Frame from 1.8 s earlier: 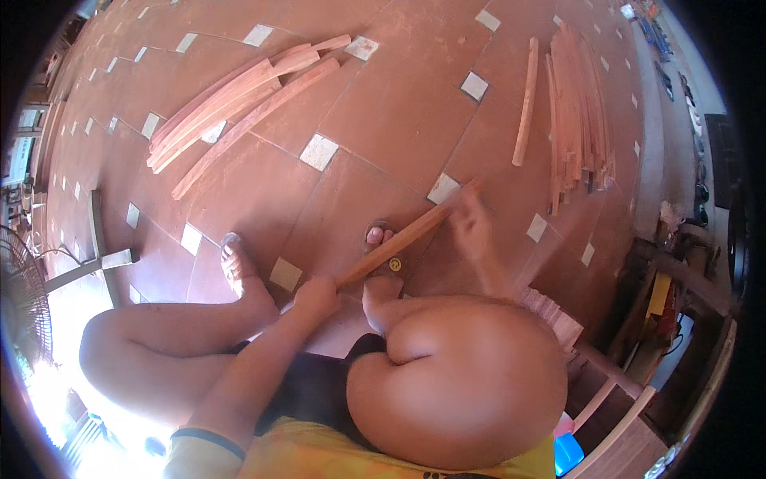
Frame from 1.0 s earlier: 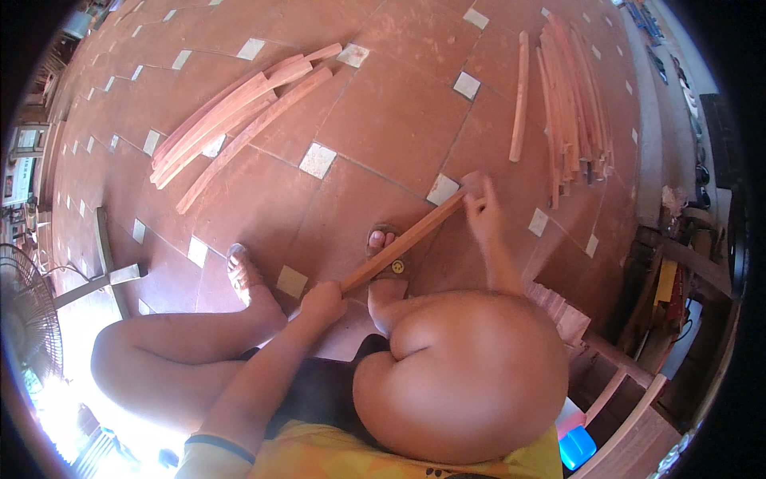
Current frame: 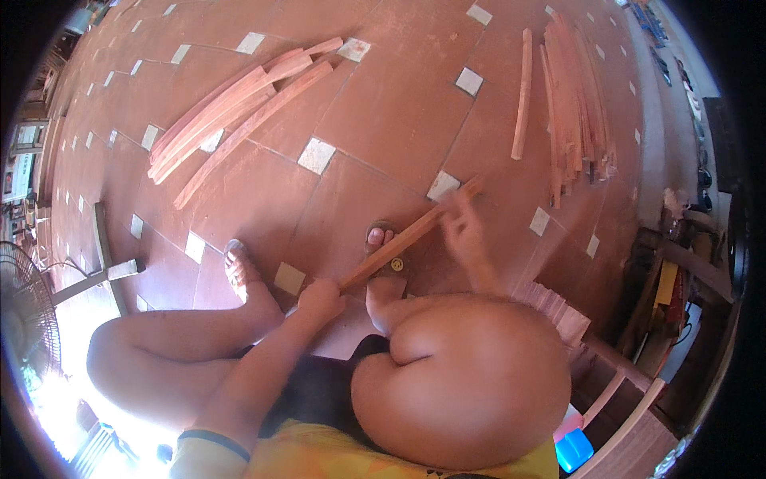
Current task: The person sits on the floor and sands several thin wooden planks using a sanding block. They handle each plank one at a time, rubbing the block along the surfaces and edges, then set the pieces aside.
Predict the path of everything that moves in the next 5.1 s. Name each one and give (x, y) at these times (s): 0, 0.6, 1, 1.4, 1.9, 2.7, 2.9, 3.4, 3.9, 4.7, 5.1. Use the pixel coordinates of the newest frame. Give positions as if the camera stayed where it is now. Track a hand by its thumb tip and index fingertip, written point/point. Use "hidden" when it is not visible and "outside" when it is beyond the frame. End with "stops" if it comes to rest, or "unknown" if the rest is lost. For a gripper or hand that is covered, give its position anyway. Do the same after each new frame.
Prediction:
long square wooden plank: (399, 243) (404, 240) (381, 186) (374, 195) (397, 244) (489, 89) (543, 79) (471, 17) (249, 103) (168, 179) (157, 191)
cylindrical sanding block: (454, 206) (387, 260) (460, 227) (455, 220) (486, 208) (622, 125) (700, 104) hidden outside (229, 137) (232, 141)
left hand: (340, 299)/(332, 294) (341, 300)/(332, 293) (339, 269)/(329, 264) (331, 271)/(323, 268) (351, 289)/(339, 303) (332, 201)/(323, 199) (337, 210)/(331, 201) (357, 205)/(352, 189) (250, 194)/(244, 117) (172, 244)/(135, 156) (140, 263)/(101, 176)
right hand: (444, 217)/(453, 193) (394, 281)/(392, 247) (452, 239)/(472, 209) (445, 232)/(467, 204) (472, 213)/(492, 206) (596, 134)/(597, 97) (675, 78)/(671, 39) unknown

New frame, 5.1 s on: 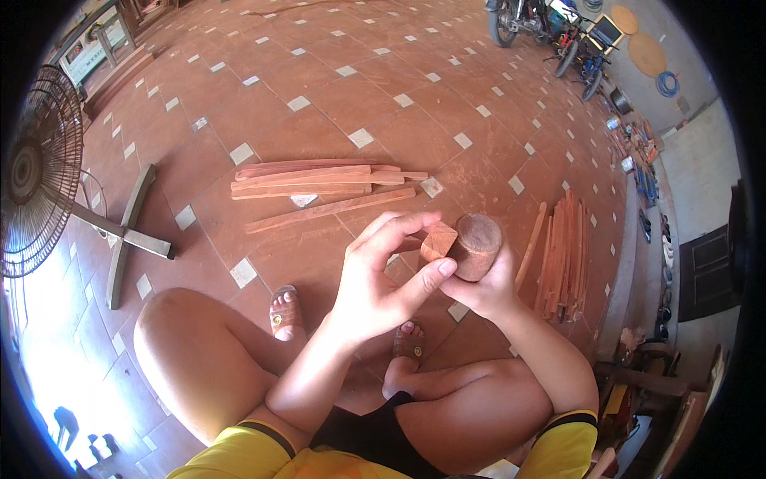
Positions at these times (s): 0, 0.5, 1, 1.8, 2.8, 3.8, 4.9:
long square wooden plank: (437, 243) (437, 245) (436, 245) (434, 246) (437, 244) (403, 249) (411, 251)
cylindrical sanding block: (475, 245) (476, 247) (474, 248) (474, 246) (474, 251) (465, 267) (461, 266)
left hand: (447, 270)/(435, 219) (446, 270)/(438, 221) (443, 271)/(436, 221) (445, 268)/(434, 220) (438, 262)/(438, 216) (458, 288)/(399, 187) (454, 282)/(414, 191)
right hand: (434, 273)/(457, 231) (432, 275)/(455, 232) (432, 276)/(452, 233) (430, 275)/(450, 231) (435, 280)/(452, 233) (493, 258)/(437, 230) (466, 281)/(443, 225)

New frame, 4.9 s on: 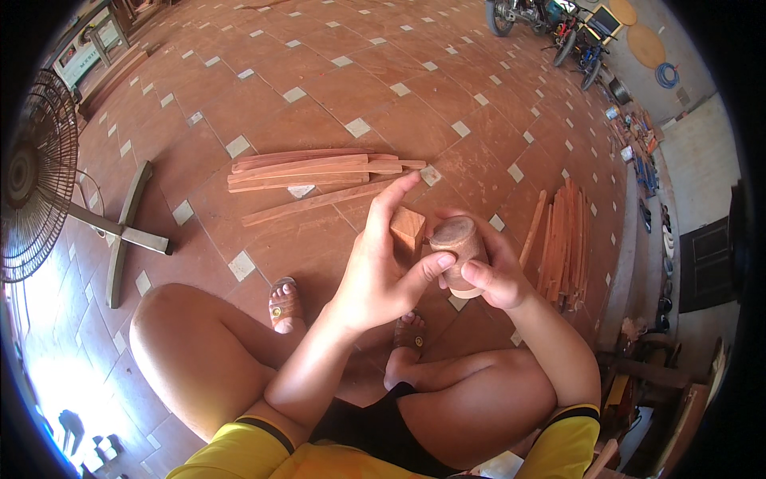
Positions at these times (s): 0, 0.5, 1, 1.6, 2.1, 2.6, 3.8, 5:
long square wooden plank: (408, 237) (414, 239) (394, 229) (406, 244) (402, 233) (384, 222) (435, 314) (440, 321)
cylindrical sanding block: (460, 253) (460, 260) (485, 258) (484, 262) (475, 237) (498, 226) (482, 289) (489, 294)
left hand: (453, 269)/(410, 175) (459, 300)/(426, 184) (417, 240)/(409, 181) (429, 266)/(430, 211) (426, 237)/(401, 179) (400, 234)/(389, 188) (389, 348)/(381, 347) (382, 366)/(378, 361)
right hand: (465, 267)/(441, 211) (444, 296)/(448, 231) (455, 282)/(460, 244) (455, 284)/(462, 250) (469, 268)/(473, 196) (466, 244)/(483, 209) (477, 293)/(493, 283) (482, 302)/(492, 291)

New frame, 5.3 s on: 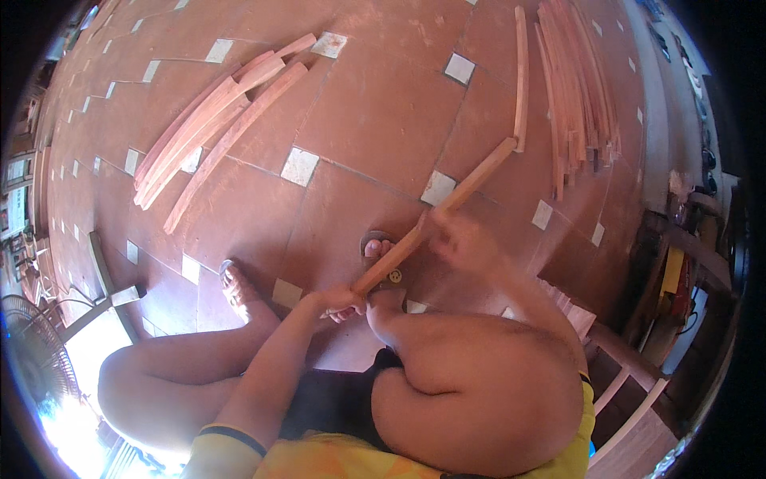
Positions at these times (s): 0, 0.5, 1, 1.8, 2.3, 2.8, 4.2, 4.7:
long square wooden plank: (421, 231) (427, 228) (420, 231) (415, 234) (412, 237) (418, 237) (408, 240) (413, 241)
cylindrical sanding block: (432, 225) (509, 159) (461, 195) (436, 215) (432, 220) (499, 178) (439, 223) (503, 168)
left hand: (362, 313)/(354, 306) (363, 314)/(356, 309) (357, 314)/(348, 307) (346, 316)/(339, 307) (338, 323)/(332, 314) (341, 316)/(333, 307) (334, 327)/(326, 316) (340, 323)/(332, 314)
right hand: (437, 240)/(436, 208) (490, 181)/(500, 164) (454, 205)/(464, 181) (435, 226)/(439, 197) (436, 236)/(438, 203) (472, 199)/(487, 179) (458, 210)/(468, 186) (493, 179)/(506, 163)

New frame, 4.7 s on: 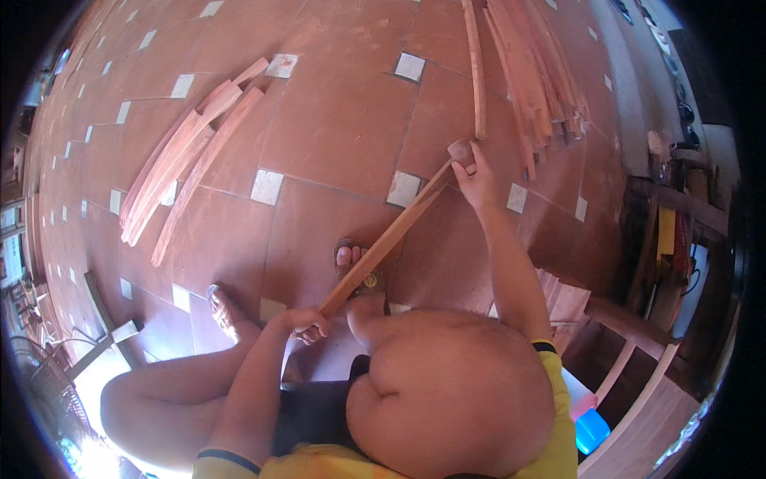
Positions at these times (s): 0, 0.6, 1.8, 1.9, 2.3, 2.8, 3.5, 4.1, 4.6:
cylindrical sanding block: (462, 154) (378, 259) (365, 275) (410, 213) (445, 178) (427, 194) (469, 169) (388, 259) (415, 227)
right hand: (453, 167)/(465, 149) (388, 251)/(386, 217) (388, 250)/(394, 218) (401, 227)/(411, 199) (429, 198)/(441, 179) (431, 203)/(446, 176) (448, 188)/(463, 164) (397, 251)/(400, 218) (415, 226)/(425, 197)

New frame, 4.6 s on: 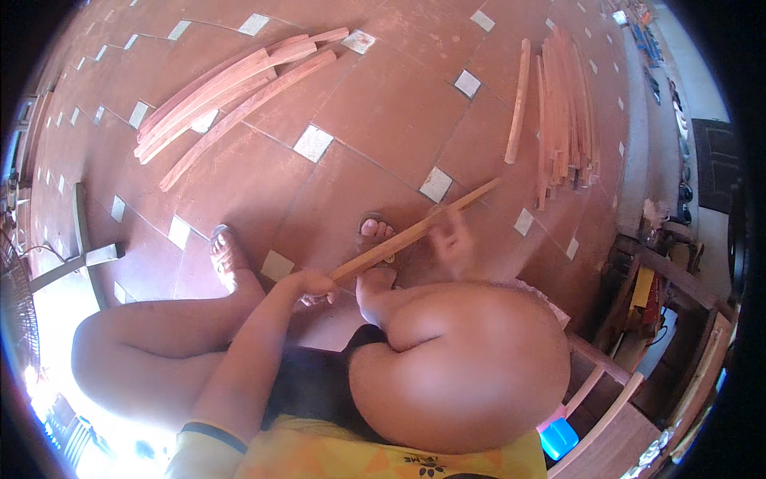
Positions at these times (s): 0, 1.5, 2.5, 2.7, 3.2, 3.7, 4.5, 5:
long square wooden plank: (401, 239) (395, 243) (399, 244) (412, 199) (361, 161) (369, 118) (154, 4) (251, 37)
cylindrical sanding block: (440, 222) (458, 200) (453, 215) (497, 211) (473, 216) (466, 204) (291, 126) (235, 157)
left hand: (333, 303)/(325, 302) (321, 309)/(310, 298) (327, 295)/(319, 293) (331, 270)/(324, 267) (300, 245)/(296, 245) (289, 210)/(283, 212) unknown
right hand: (442, 221)/(456, 198) (457, 208)/(474, 189) (443, 226)/(458, 205) (488, 215)/(507, 204) (461, 219)/(483, 201) (458, 209)/(478, 191) (327, 164)/(283, 75) (243, 208)/(232, 126)

